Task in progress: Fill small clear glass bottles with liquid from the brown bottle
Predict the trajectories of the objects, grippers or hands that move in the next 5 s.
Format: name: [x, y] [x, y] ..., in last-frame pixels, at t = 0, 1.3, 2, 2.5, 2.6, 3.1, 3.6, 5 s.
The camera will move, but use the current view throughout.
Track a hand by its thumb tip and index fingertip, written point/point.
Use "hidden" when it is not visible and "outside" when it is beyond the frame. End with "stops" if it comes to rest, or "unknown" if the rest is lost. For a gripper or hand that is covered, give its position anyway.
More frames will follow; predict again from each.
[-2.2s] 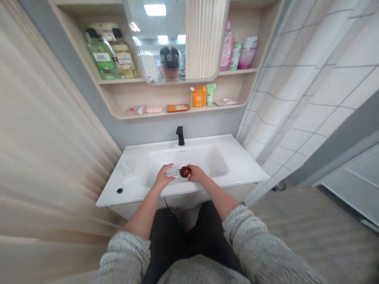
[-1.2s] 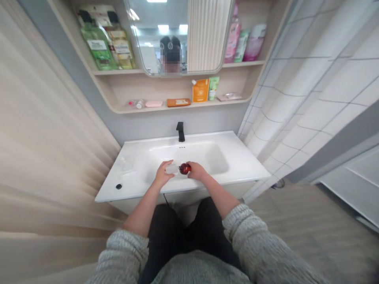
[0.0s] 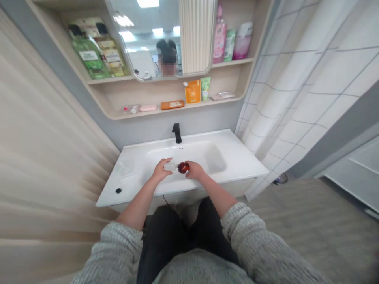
small clear glass bottle: [170, 166] [172, 163] [173, 161] [174, 159] [174, 159] [174, 158] [175, 157] [177, 158]
left hand: [172, 173]/[172, 159] [173, 169]/[175, 156] [172, 167]/[177, 155] [173, 165]/[178, 153] [173, 165]/[178, 153] [173, 164]/[180, 153] [173, 163]/[180, 152] [174, 162]/[184, 154]

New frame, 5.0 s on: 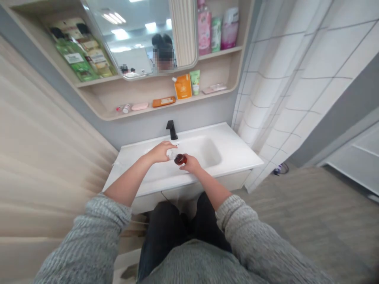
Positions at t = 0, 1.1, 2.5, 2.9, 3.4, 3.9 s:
small clear glass bottle: [172, 154] [173, 152] [176, 149] stops
left hand: [168, 158]/[178, 150] [168, 156]/[180, 149] [172, 152]/[182, 146] [172, 152]/[183, 145] [173, 151]/[185, 145] [171, 153]/[181, 144]

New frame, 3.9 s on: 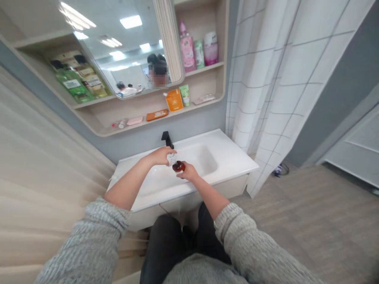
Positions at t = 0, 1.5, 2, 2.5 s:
small clear glass bottle: [172, 159] [154, 177] [157, 177] [158, 177]
brown bottle: [179, 166] [190, 162] [227, 152] [229, 150]
left hand: [168, 164]/[177, 154] [160, 180]/[154, 175] stops
right hand: [177, 176]/[179, 165] [186, 167]/[190, 158] [221, 153]/[227, 148] [228, 153]/[240, 144]

